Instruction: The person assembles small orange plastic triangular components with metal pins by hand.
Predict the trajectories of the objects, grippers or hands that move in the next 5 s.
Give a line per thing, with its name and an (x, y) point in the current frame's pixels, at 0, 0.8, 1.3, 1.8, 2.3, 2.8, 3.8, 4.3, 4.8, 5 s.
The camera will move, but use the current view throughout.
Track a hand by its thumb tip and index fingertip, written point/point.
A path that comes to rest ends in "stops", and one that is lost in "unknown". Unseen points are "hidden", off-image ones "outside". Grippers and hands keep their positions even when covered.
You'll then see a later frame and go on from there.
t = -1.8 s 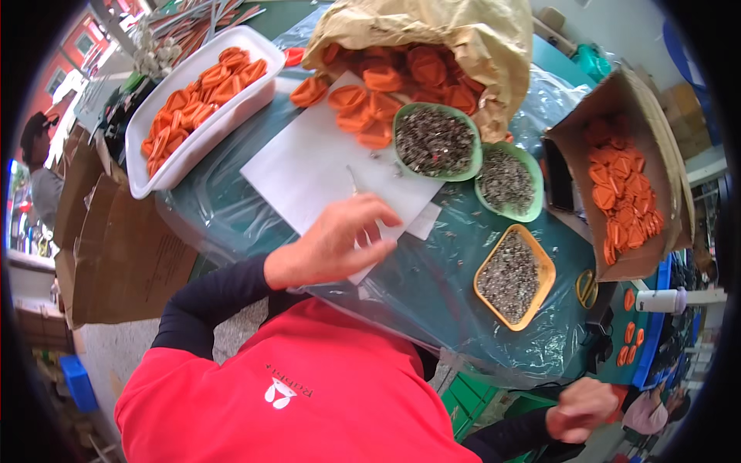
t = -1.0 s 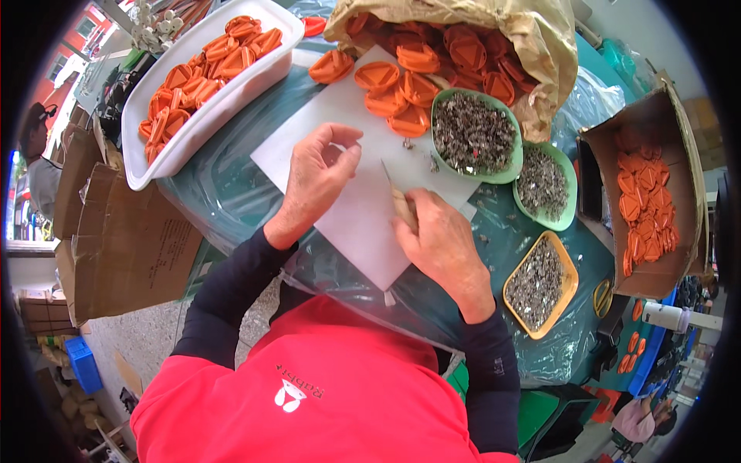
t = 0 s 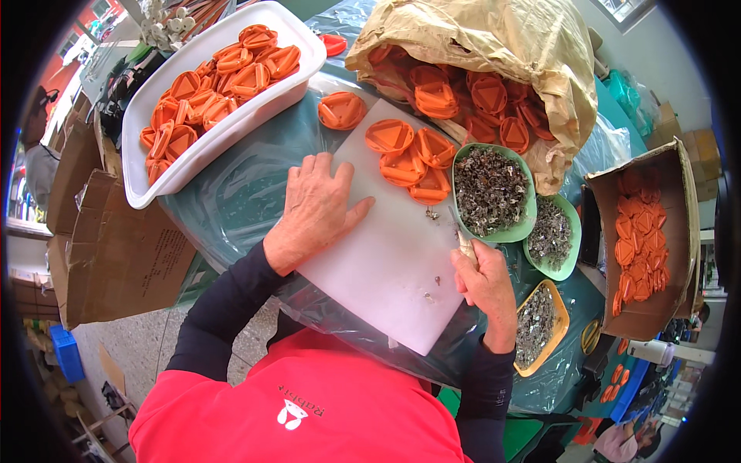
wooden-handled awl: (465, 245) (454, 247) (456, 248) (423, 263) stops
white foam sheet: (380, 237) (369, 248) stops
orange plastic disc: (342, 110) (346, 110) (333, 117) (344, 143) (352, 153) (350, 194) stops
orange plastic disc: hidden hidden hidden (335, 118) (335, 118) (335, 118) (338, 115) (356, 153) (359, 175) (365, 186)
left hand: (367, 202)/(349, 171) (349, 131)/(344, 99) (336, 140)/(330, 120) (351, 166)/(338, 145) (357, 185)/(345, 160) (333, 207)/(323, 155) (342, 139)/(335, 110) (354, 179)/(334, 103) (361, 199)/(339, 115) (366, 209)/(344, 121)
right hand: (459, 254)/(459, 261) (443, 248)/(447, 245) (442, 251)/(449, 246) (428, 259)/(441, 246) stops

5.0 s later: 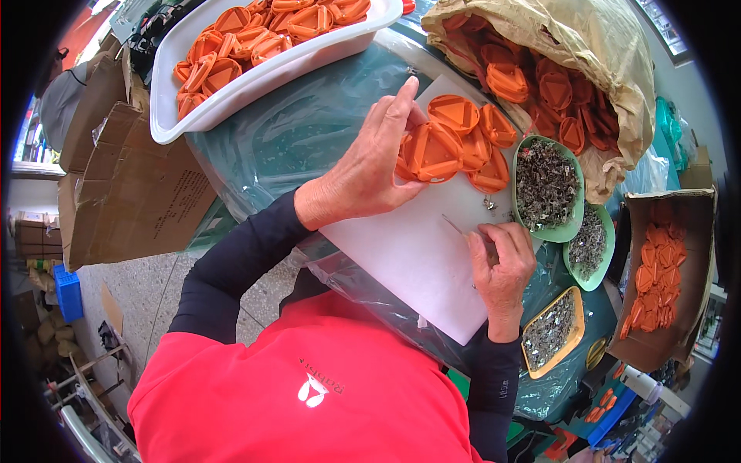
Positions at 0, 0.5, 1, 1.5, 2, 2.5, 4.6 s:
orange plastic disc: (433, 152) (435, 161) (441, 170) (433, 182) stops
orange plastic disc: (507, 81) (507, 81) (507, 81) (507, 81) (509, 79) (505, 86) (481, 177)
left hand: (424, 176)/(425, 78) (424, 182)/(430, 88) (431, 195)/(439, 100) (418, 203)/(438, 109) (503, 94)/(513, 63) (497, 105)/(497, 80) (503, 118)/(512, 64)

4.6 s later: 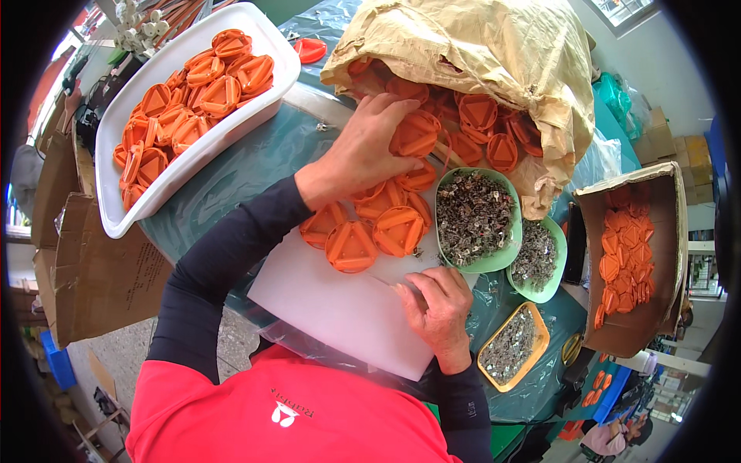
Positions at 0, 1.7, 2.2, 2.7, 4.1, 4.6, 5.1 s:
orange plastic disc: (415, 133) (371, 189) (290, 174) stops
orange plastic disc: hidden (409, 125) (424, 119) (421, 160) (363, 242) stops
orange plastic disc: hidden hidden hidden hidden hidden (410, 93) (415, 165)
left hand: (419, 160)/(421, 100) (377, 220)/(366, 135) (418, 134)/(426, 119) (404, 144)/(410, 145) (406, 103)/(413, 97) (407, 104)/(413, 88) (385, 154)/(398, 157)

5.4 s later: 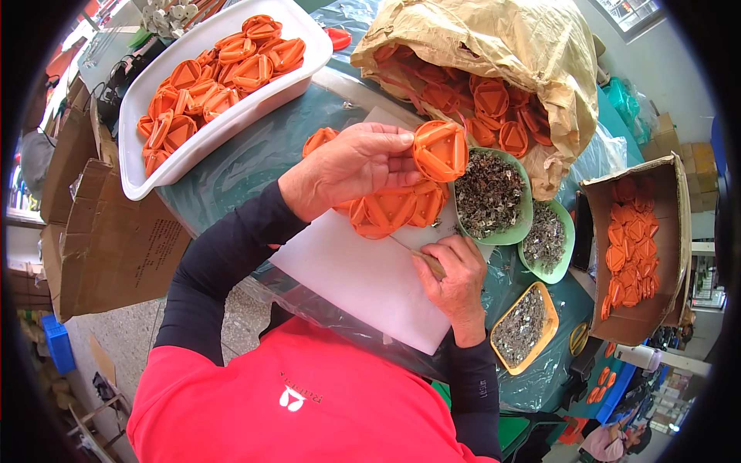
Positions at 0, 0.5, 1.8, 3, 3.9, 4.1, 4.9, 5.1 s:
orange plastic disc: (440, 150) (441, 166) (407, 229) stops
orange plastic disc: hidden hidden hidden (439, 139) (463, 212) (469, 216) (423, 234) (431, 230)
left hand: (411, 134)/(426, 140) (409, 144)/(420, 150) (422, 97)/(431, 90) (408, 140)/(411, 137) (420, 209)/(436, 210) (425, 216)/(448, 217) (487, 107)/(498, 85) (486, 101)/(485, 85)

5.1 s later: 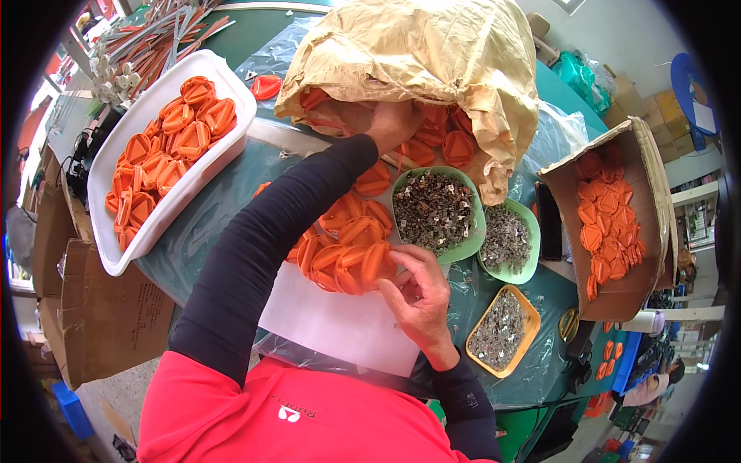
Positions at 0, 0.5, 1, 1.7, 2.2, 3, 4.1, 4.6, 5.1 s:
orange plastic disc: hidden (430, 121) (433, 230) (425, 241) (432, 237) (437, 263) hidden hidden hidden
orange plastic disc: hidden hidden hidden hidden hidden (398, 173) (427, 234) (429, 233) (378, 298)
left hand: (425, 117)/(422, 100) (428, 134)/(425, 118) (404, 227)/(423, 221) (405, 140)/(410, 129) (423, 130)/(434, 115) (385, 163)/(384, 164) (407, 220)/(414, 220) (414, 199)/(417, 199) (454, 134)/(453, 124)
right hand: (386, 282)/(399, 252) (398, 276)/(405, 258) (468, 249)/(451, 236) (452, 257)/(444, 245) (459, 251)/(451, 241) (485, 260)/(475, 258) (457, 248)/(446, 238) (458, 249)/(448, 241) (409, 294)/(399, 292)

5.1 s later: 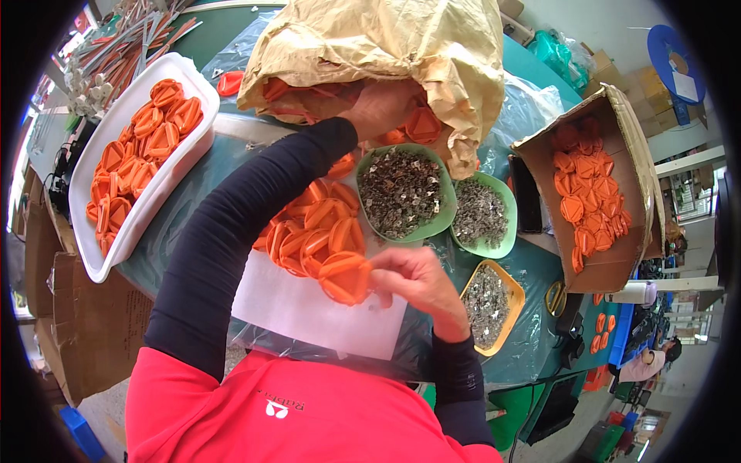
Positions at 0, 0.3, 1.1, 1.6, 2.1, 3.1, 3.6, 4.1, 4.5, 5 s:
orange plastic disc: (421, 124) (425, 124) (408, 197) (413, 193) (573, 210) hidden hidden hidden hidden hidden
orange plastic disc: hidden hidden (384, 136) (384, 136) (389, 134) (413, 184) (417, 190) (425, 186) (581, 198) hidden
orange plastic disc: hidden hidden hidden hidden hidden (404, 115) (404, 115) (404, 115) (410, 110) (427, 147)
left hand: (418, 109)/(417, 99) (426, 112)/(425, 102) (374, 183)/(386, 164) (377, 142)/(375, 136) (385, 123)/(384, 118) (406, 153)/(411, 156) (402, 160)/(412, 164) (402, 105)/(403, 100) (420, 115)/(417, 91) (407, 146)/(408, 135)
right hand: (379, 272)/(369, 270) (375, 262)/(368, 256) (452, 212)/(433, 201) (452, 209)/(438, 198) (597, 230)/(593, 223) (434, 193)/(425, 183) (439, 199)/(431, 190) (445, 194)/(437, 189) (594, 217)/(591, 212) (450, 200)/(435, 188)

